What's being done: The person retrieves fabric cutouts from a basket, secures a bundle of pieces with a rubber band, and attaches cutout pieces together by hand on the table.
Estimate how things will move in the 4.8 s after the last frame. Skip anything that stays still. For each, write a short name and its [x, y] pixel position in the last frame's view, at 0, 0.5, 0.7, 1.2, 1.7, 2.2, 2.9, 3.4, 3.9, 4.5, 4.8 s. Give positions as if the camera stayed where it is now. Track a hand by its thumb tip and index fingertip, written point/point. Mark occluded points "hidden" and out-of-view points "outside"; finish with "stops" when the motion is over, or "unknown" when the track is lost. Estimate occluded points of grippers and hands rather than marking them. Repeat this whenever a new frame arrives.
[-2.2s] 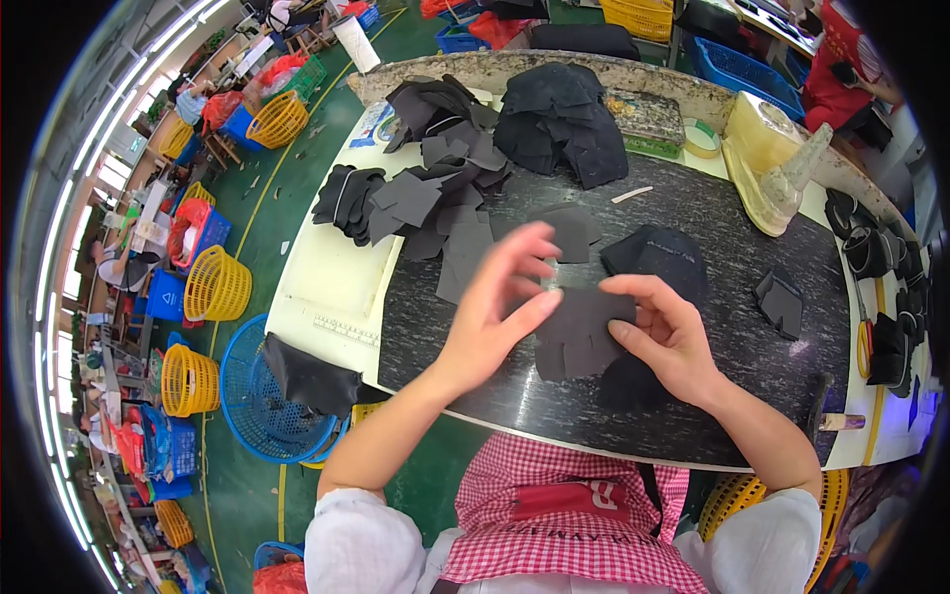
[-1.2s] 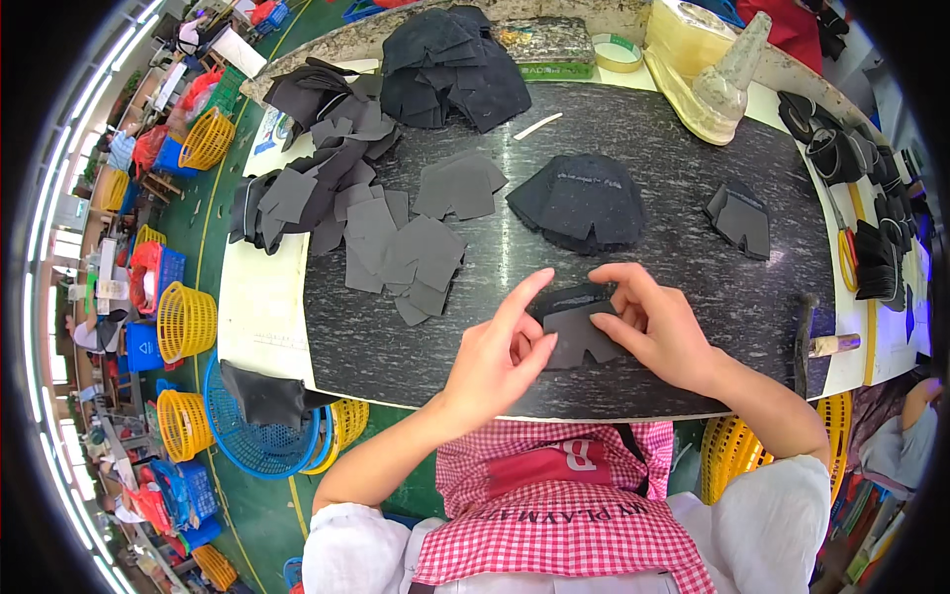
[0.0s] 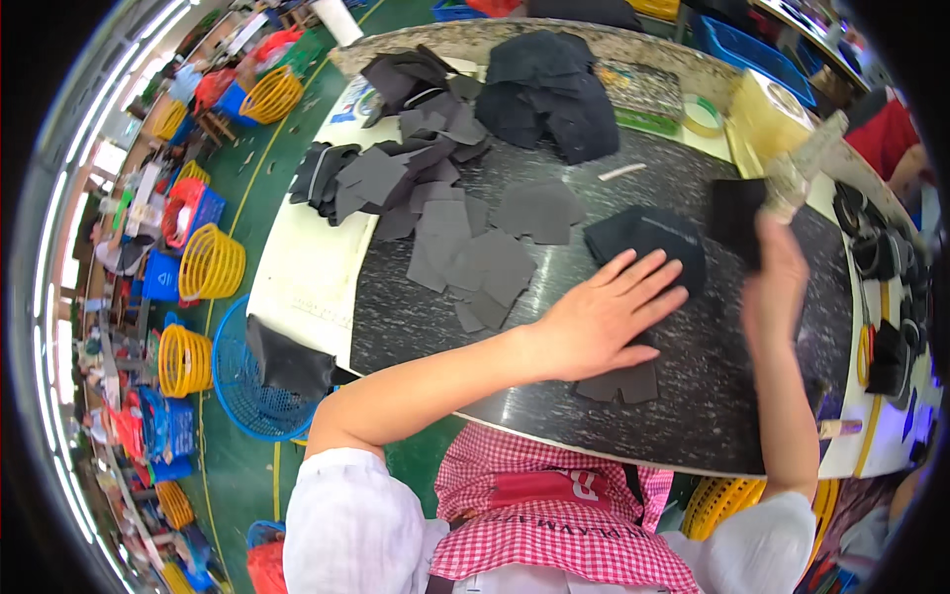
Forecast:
black fabric piece with printed text: [738, 217] [675, 306] [624, 364] stops
grey fabric cutout: [494, 269] [494, 269] [485, 266] [549, 247] [612, 383] [623, 398] [604, 413] [618, 404] [609, 439] [600, 473] [600, 473]
grey fabric cutout: hidden hidden hidden hidden [491, 276] [491, 276] [491, 276] [491, 276] [491, 276] [474, 261] [469, 277]
left hand: [646, 342]/[679, 283] [463, 316]/[455, 303] [476, 323]/[477, 306] [490, 318]/[496, 284] [593, 375]/[619, 347] [608, 396]/[629, 391] [598, 396]/[605, 392] [560, 358]/[586, 374] [483, 305]/[478, 275] [507, 305]/[493, 294] [421, 269]/[426, 278]
right hand: [762, 220]/[751, 207] [552, 366]/[545, 334] [501, 303]/[508, 280] [618, 292]/[617, 280] [621, 369]/[617, 341] [629, 417]/[616, 416] [630, 411]/[634, 390] [642, 430]/[647, 426] [602, 481]/[592, 470] [538, 280]/[510, 259] [537, 295]/[506, 264]

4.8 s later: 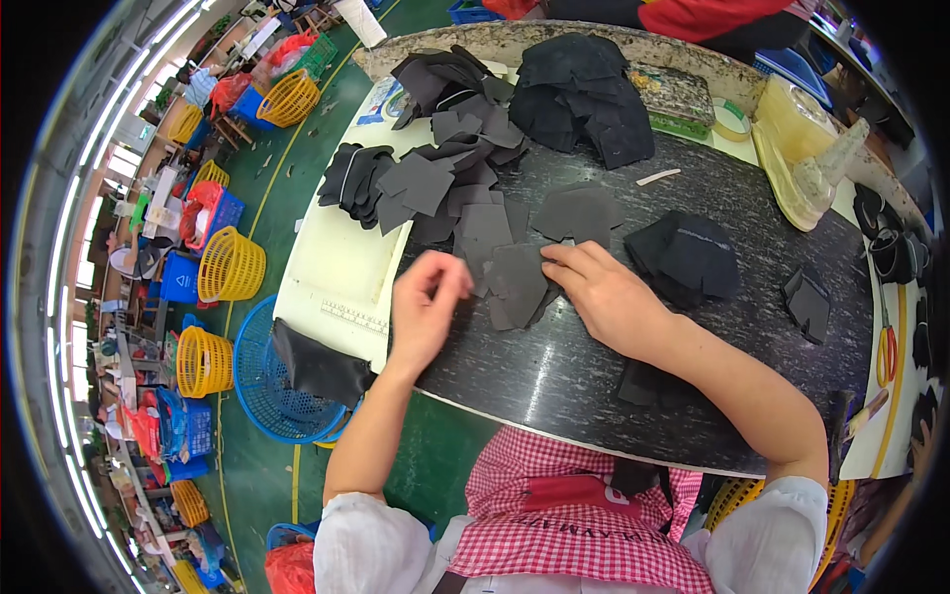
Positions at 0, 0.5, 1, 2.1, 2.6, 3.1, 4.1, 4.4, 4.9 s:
grey fabric cutout: [520, 278] [546, 221] [611, 289] [666, 328] [681, 314] [648, 404] [526, 450] [539, 387] [512, 488]
left hand: [465, 269]/[470, 278] [517, 301]/[494, 216] [570, 277]/[574, 256] [614, 364]/[612, 357] [643, 360]/[639, 354] [624, 419]/[622, 411] [499, 435]/[484, 434] [489, 374]/[468, 384] [534, 448]/[550, 421]
right hand: [580, 297]/[550, 266] [563, 228]/[558, 226] [646, 305]/[647, 294] [626, 387]/[654, 374] [652, 364]/[670, 367] [625, 447]/[656, 420] [686, 456]/[694, 460] [668, 492]/[663, 486] [600, 372]/[599, 358]

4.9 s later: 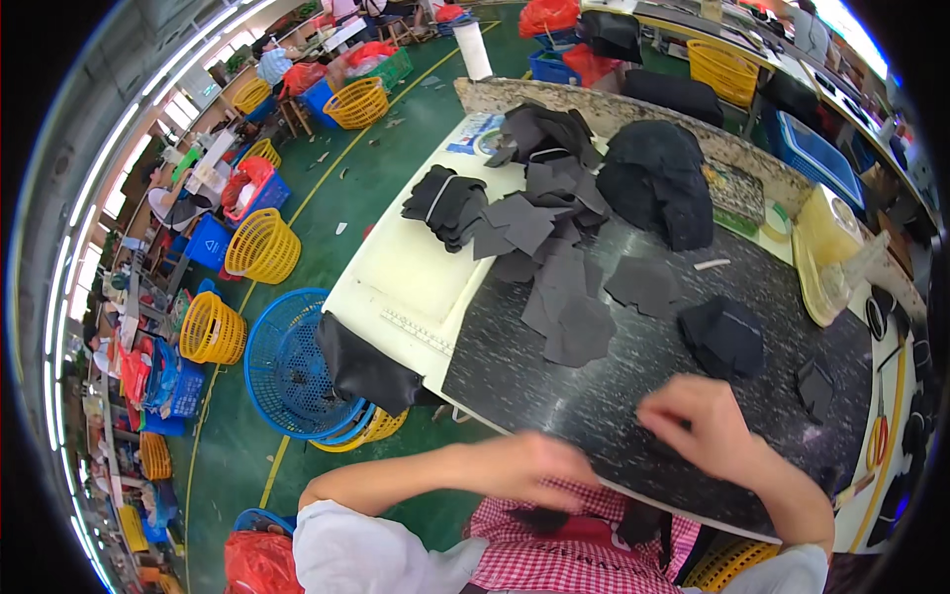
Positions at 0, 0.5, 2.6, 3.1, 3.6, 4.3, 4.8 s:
grey fabric cutout: [542, 518] [503, 519] stops
grey notched fabric cutout: hidden [562, 280] hidden hidden hidden [698, 418] [688, 416]
black fabric piece with printed text: [727, 336] [727, 336] [687, 415] hidden hidden [712, 392] [712, 392]
left hand: [570, 484]/[589, 462] [540, 297]/[538, 253] [678, 377]/[699, 345] [451, 257]/[469, 233] [468, 307]/[485, 285] [677, 407]/[701, 364] [670, 402]/[687, 379]
right hand: [644, 424]/[646, 412] [575, 273]/[584, 259] [690, 455]/[698, 426] [487, 262]/[485, 246] [567, 341]/[561, 313] [712, 432]/[717, 416] [713, 429]/[719, 422]

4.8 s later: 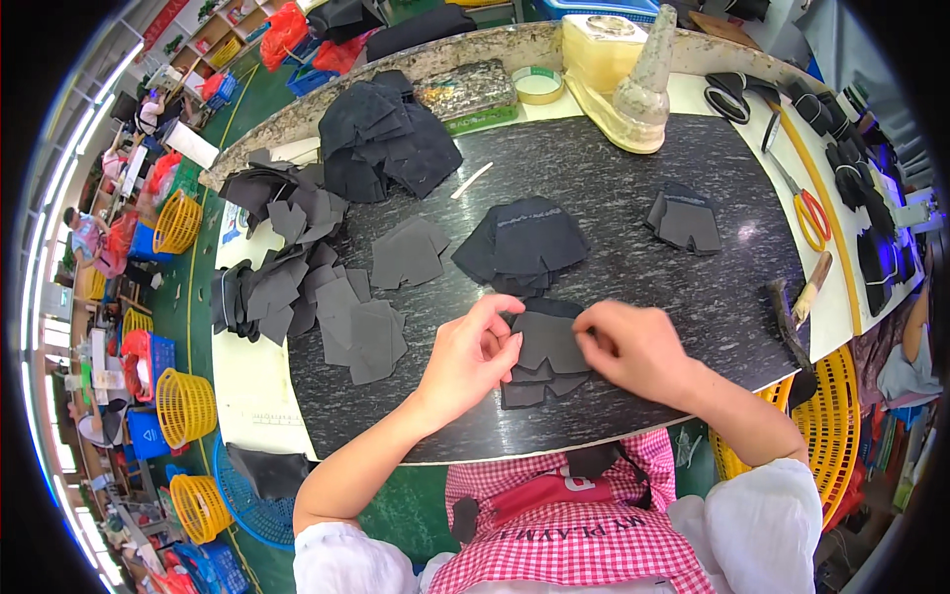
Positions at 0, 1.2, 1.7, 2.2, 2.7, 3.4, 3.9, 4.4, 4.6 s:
black fabric piece with printed text: [536, 236] [548, 237] [539, 348] [554, 342] [569, 337] stops
grey notched fabric cutout: hidden hidden hidden hidden hidden [302, 318] [302, 307] [263, 320] [353, 369]
left hand: [518, 340]/[520, 308] [526, 294]/[543, 253] [393, 304]/[402, 264] [252, 286]/[244, 268] [299, 303]/[292, 288] [347, 358]/[339, 330] [335, 340]/[323, 320] [242, 325]/[223, 300] [340, 351]/[317, 299]
right hand: [586, 337]/[587, 327] [532, 223]/[524, 222] [533, 408]/[530, 367] [421, 338]/[412, 315] [307, 279]/[302, 264] [362, 297]/[355, 293] [360, 307]/[331, 292] [360, 339]/[335, 319] [386, 416]/[356, 348]

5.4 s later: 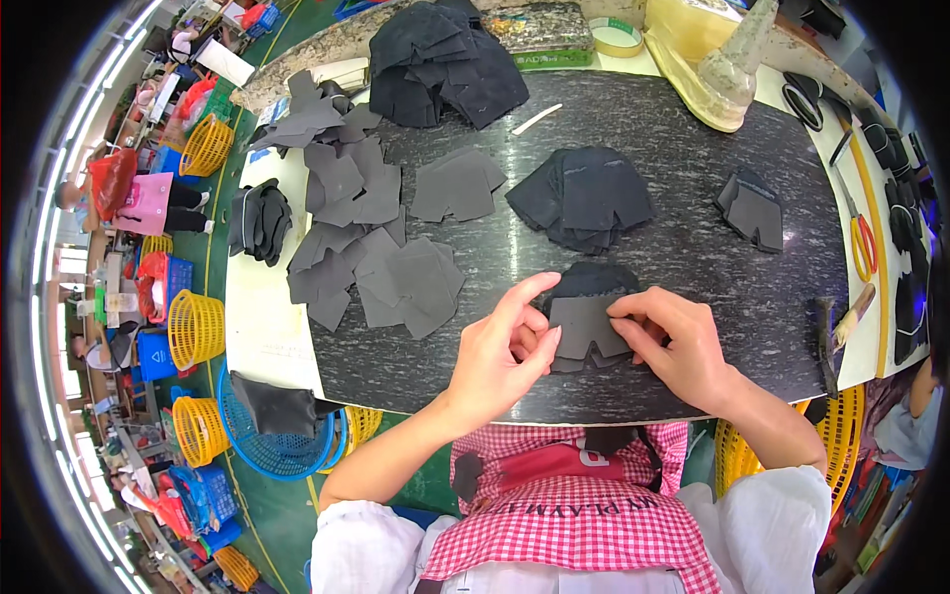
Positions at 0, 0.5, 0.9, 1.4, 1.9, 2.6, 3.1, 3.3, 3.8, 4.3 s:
black fabric piece with printed text: [595, 284] [595, 284] [624, 293] hidden hidden hidden hidden hidden hidden hidden
grey notched fabric cutout: [589, 327] [595, 328] [608, 332] [765, 210] stops
black fabric piece with printed text: [601, 193] [601, 193] [601, 193] [576, 185] [615, 308] [603, 315] stops
grey notched fabric cutout: hidden hidden hidden hidden hidden [375, 197] [425, 210] [422, 227] [477, 254] [613, 342]
left hand: [554, 338]/[552, 276] [564, 341]/[564, 324] [567, 408]/[571, 380] [592, 307]/[605, 279] [568, 284]/[580, 240] [380, 271]/[367, 237] [392, 224]/[394, 193] [395, 231]/[396, 189] [437, 241]/[442, 211] [441, 277]/[421, 214]
right hand: [615, 329]/[612, 307] [615, 312]/[641, 269] [633, 328]/[647, 267] [610, 227]/[599, 199] [646, 355]/[642, 329] [385, 176]/[399, 183] [493, 166]/[470, 153] [447, 209]/[408, 189] [494, 255]/[487, 245] [599, 315]/[592, 295]

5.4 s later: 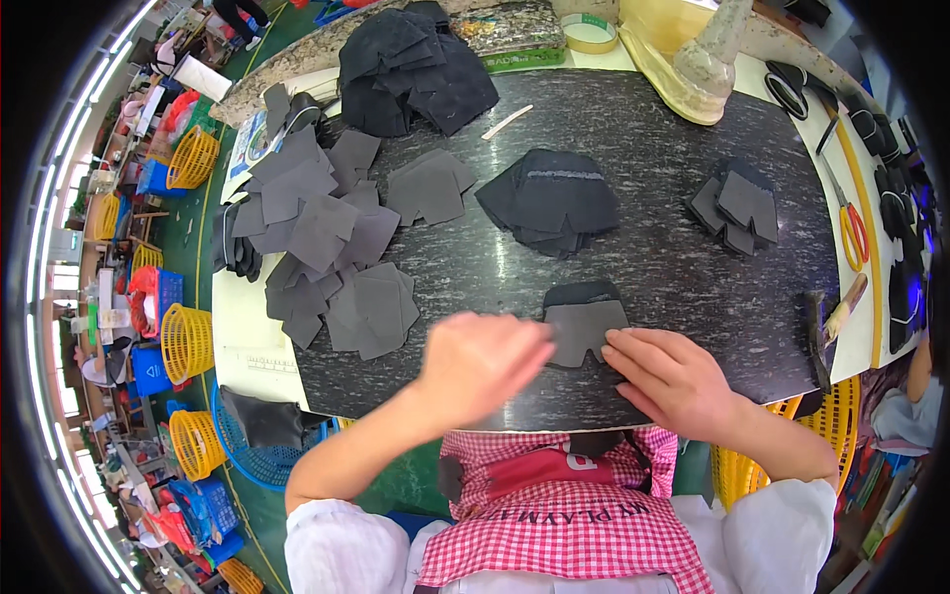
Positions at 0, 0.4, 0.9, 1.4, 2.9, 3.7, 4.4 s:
grey notched fabric cutout: [585, 331] [608, 325] hidden hidden hidden hidden hidden
black fabric piece with printed text: [566, 193] [548, 190] [575, 318] [587, 301] [587, 301] [565, 328] hidden
grey notched fabric cutout: [322, 230] [322, 230] [322, 230] [384, 255] [590, 323] [566, 343] hidden
grey fabric cutout: [377, 306] [377, 306] [377, 306] [377, 306] [377, 306] [532, 456] [508, 396]
left hand: [533, 342]/[543, 325] [579, 335]/[589, 293] [454, 267]/[452, 208] [366, 276]/[345, 221] [562, 341]/[567, 287] [489, 477]/[512, 459] [483, 391]/[501, 362]
right hand: [621, 388]/[611, 355] [571, 222]/[562, 200] [609, 318]/[597, 296] [423, 244]/[403, 238] [607, 316]/[608, 277] [576, 402]/[546, 314] [598, 235]/[583, 194]

